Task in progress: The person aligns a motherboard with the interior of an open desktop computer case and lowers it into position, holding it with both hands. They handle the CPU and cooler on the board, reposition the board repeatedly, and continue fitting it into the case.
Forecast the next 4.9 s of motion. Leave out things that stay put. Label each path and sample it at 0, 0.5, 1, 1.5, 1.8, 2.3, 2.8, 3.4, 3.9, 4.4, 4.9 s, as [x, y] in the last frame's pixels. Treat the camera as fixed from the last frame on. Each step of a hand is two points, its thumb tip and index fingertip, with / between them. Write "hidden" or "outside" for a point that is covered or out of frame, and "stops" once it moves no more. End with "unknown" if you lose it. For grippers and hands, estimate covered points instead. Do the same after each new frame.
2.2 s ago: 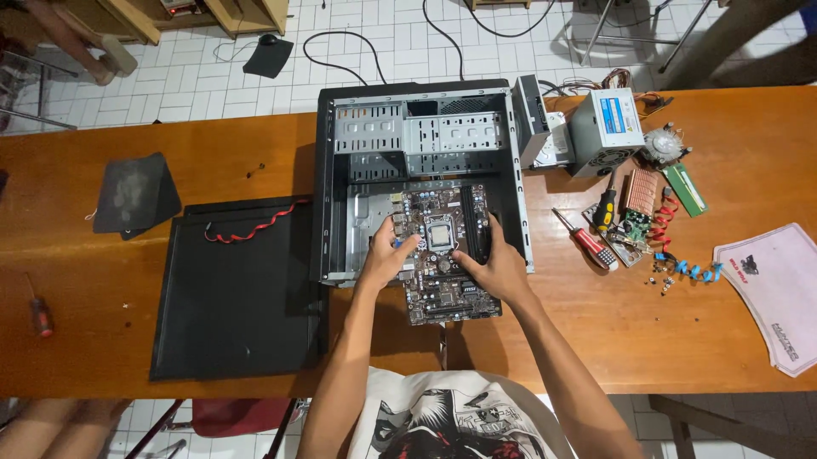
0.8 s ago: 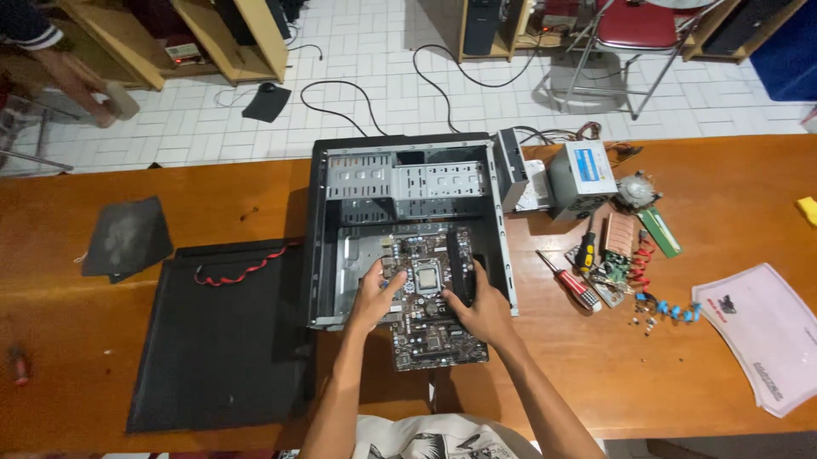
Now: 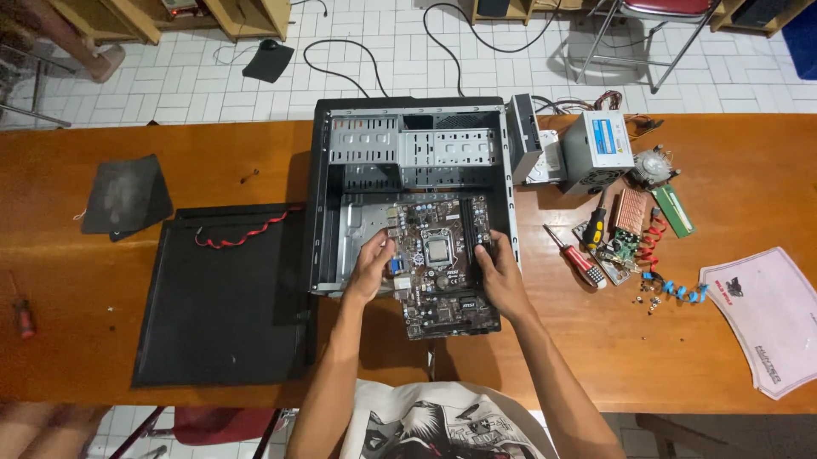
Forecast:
motherboard: [444, 266] [445, 254] [445, 247] [442, 244] [444, 243] [444, 242] [443, 247] [440, 252] [441, 251] [438, 254] [437, 258]
CPU cooler with fan: [652, 167] [652, 167] [652, 167] [657, 153] [657, 162] [657, 163] [691, 152] [660, 185] [602, 238] [564, 247] [589, 248]
left hand: [390, 241]/[398, 233] [409, 246]/[403, 235] [413, 243]/[392, 223] [408, 245]/[397, 224] [412, 242]/[401, 224] [415, 241]/[409, 229] [413, 244]/[407, 231] stops
right hand: [478, 248]/[480, 235] [497, 237]/[489, 230] [659, 174]/[668, 171] [641, 178]/[655, 168] [645, 183]/[654, 176] [647, 184]/[655, 185] [691, 169]/[701, 168] [679, 210]/[680, 208] [608, 249]/[602, 237] [599, 242]/[569, 234] [637, 244]/[615, 227]

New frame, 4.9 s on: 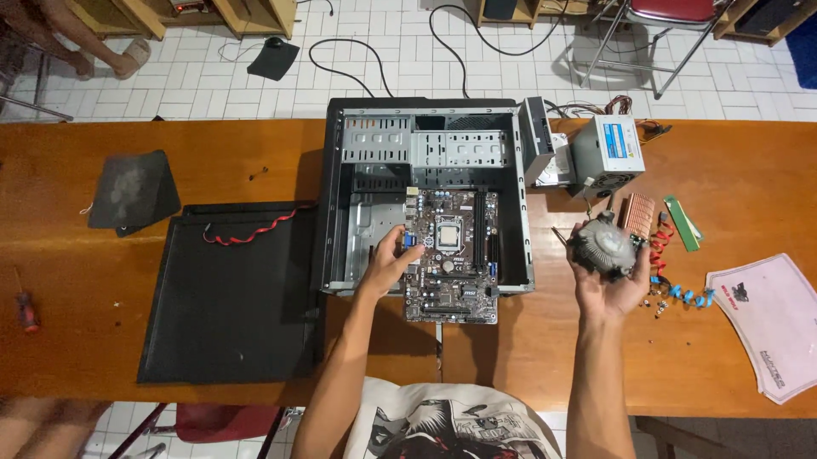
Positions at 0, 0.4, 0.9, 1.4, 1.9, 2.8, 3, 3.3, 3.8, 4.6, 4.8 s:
CPU cooler with fan: [603, 247] [566, 247] [476, 237] [439, 232] [444, 232] [443, 231] [444, 232] [445, 232] [447, 233] [447, 246] [445, 246]
right hand: [650, 244]/[628, 227] [619, 233]/[577, 210] [464, 272]/[466, 201] [435, 269]/[423, 202] [456, 265]/[433, 200] [449, 266]/[436, 204] [450, 265]/[435, 204] [448, 267]/[440, 203] [498, 208]/[515, 193] [471, 257]/[484, 231] [469, 258]/[482, 230]

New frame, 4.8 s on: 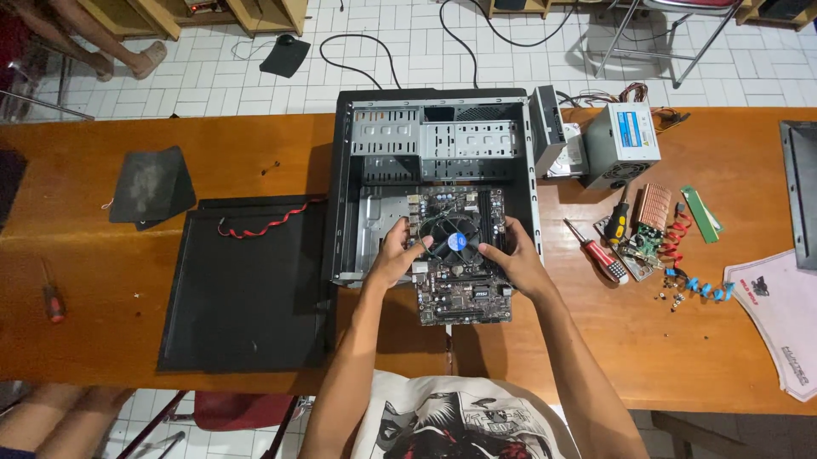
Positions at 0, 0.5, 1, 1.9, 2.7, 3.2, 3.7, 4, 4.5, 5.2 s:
motherboard: [461, 255] [461, 257] [461, 259] [461, 261] [463, 264] [463, 273] [466, 282] [468, 281] stops
CPU cooler with fan: [453, 238] [454, 242] [453, 243] [455, 245] [458, 272] [459, 284] [470, 297] [475, 300] [476, 293] [477, 291]
left hand: [432, 238]/[424, 227] [441, 241]/[419, 220] [431, 238]/[426, 228] [429, 240]/[423, 226] [430, 270]/[421, 240] [436, 279]/[424, 255] [440, 300]/[427, 274] [447, 313]/[432, 290] [458, 316]/[440, 295] [453, 310]/[435, 291]
right hand: [477, 250]/[490, 222] [480, 251]/[491, 223] [478, 247]/[489, 223] [477, 250]/[487, 227] [484, 288]/[505, 247] [488, 295]/[510, 254] [497, 296]/[523, 241] [528, 280]/[552, 243] [496, 287]/[503, 275] [504, 282]/[509, 272]

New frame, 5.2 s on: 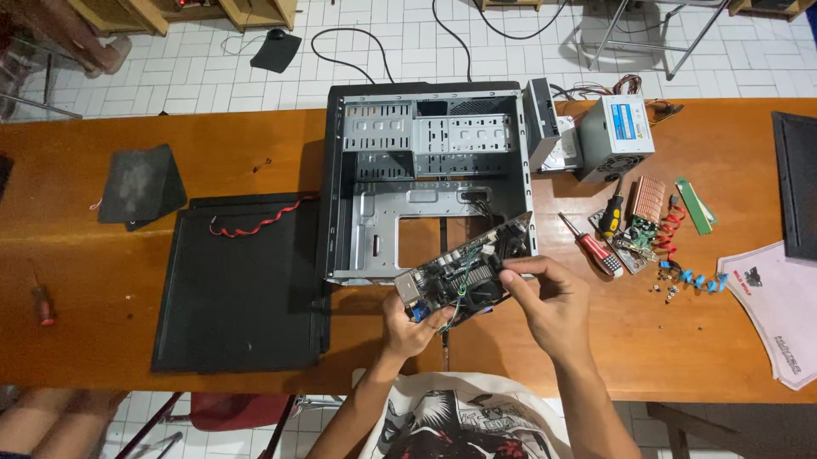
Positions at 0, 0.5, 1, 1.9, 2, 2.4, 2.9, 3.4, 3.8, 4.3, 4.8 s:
motherboard: [466, 273] [471, 272] [463, 275] [471, 291] [470, 291] [465, 288] [463, 285] [457, 284] stops
CPU cooler with fan: [475, 288] [480, 287] [474, 292] [484, 306] [483, 307] [477, 306] [469, 301] stops
left hand: [451, 308]/[433, 289] [462, 311]/[447, 289] [460, 314]/[439, 289] [476, 326]/[451, 295] [471, 327]/[448, 300] [452, 333]/[436, 310] [444, 327]/[435, 303] [437, 324]/[407, 300] [440, 323]/[421, 290] [444, 319]/[419, 294] [457, 330]/[428, 300]
right hand: [502, 279]/[507, 270] [505, 277]/[513, 267] [486, 273]/[502, 262] [497, 275]/[511, 277] [495, 276]/[509, 279] [487, 294]/[502, 282] [488, 297]/[498, 286] [487, 300]/[499, 287] [489, 292]/[501, 282] [480, 286]/[495, 278] [482, 278]/[497, 285]

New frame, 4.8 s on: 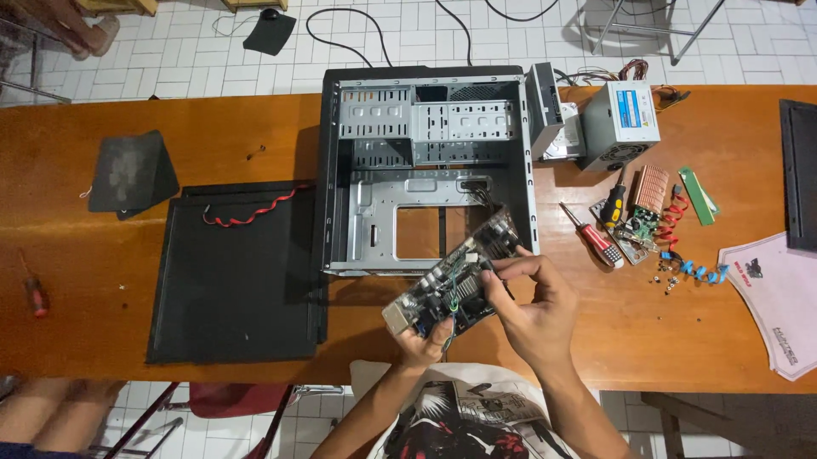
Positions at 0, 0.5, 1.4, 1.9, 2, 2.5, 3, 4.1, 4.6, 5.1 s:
motherboard: [453, 275] [461, 292] [481, 301] [462, 277] [462, 276] [460, 271] [474, 272] [473, 273] [476, 274] [480, 275]
CPU cooler with fan: [468, 293] [472, 308] [492, 323] [476, 295] [476, 293] [474, 290] [484, 285] [485, 287] stops
left hand: [459, 323]/[429, 292] [454, 336]/[428, 295] [476, 342]/[459, 308] [458, 309]/[436, 291] [460, 310]/[435, 291] [459, 306]/[439, 289] [475, 311]/[456, 298] [475, 312]/[454, 291] [479, 311]/[454, 288] [481, 315]/[458, 305]
right hand: [485, 273]/[501, 280] [485, 292]/[507, 296] [499, 282]/[528, 280] [497, 276]/[494, 259] [494, 277]/[496, 265] [497, 272]/[499, 264] [498, 266]/[509, 269] [498, 262]/[523, 264] stops

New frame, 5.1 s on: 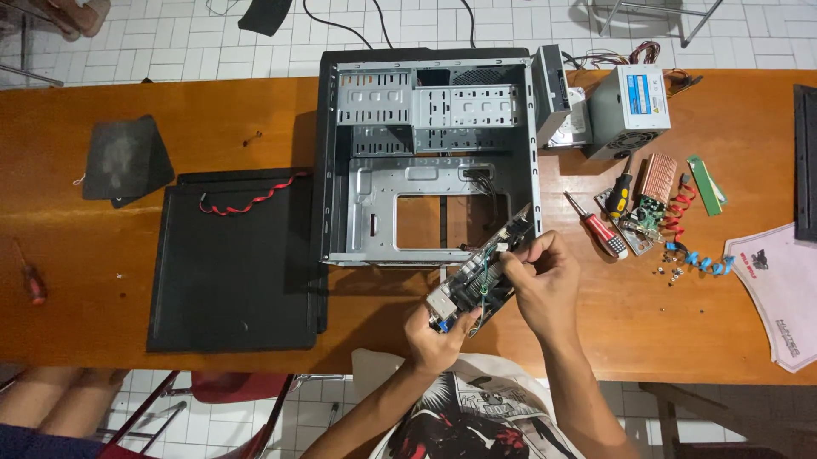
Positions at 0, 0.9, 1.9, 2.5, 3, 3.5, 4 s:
motherboard: [480, 270] [473, 268] [472, 276] [465, 275] [462, 280] [461, 293] [468, 286]
CPU cooler with fan: [490, 284] [485, 282] [486, 291] [478, 289] [455, 293] [448, 305] [453, 290]
left hand: [480, 311]/[457, 300] [475, 307]/[454, 288] [468, 308]/[452, 296] [466, 300]/[448, 288] [423, 284]/[408, 277] [425, 304]/[421, 273] [411, 270]/[402, 250]
right hand: [501, 257]/[526, 263] [497, 256]/[524, 265] [498, 259]/[512, 260] [486, 255]/[502, 253] [499, 294]/[519, 233] [483, 325]/[491, 286] [485, 305]/[497, 268]

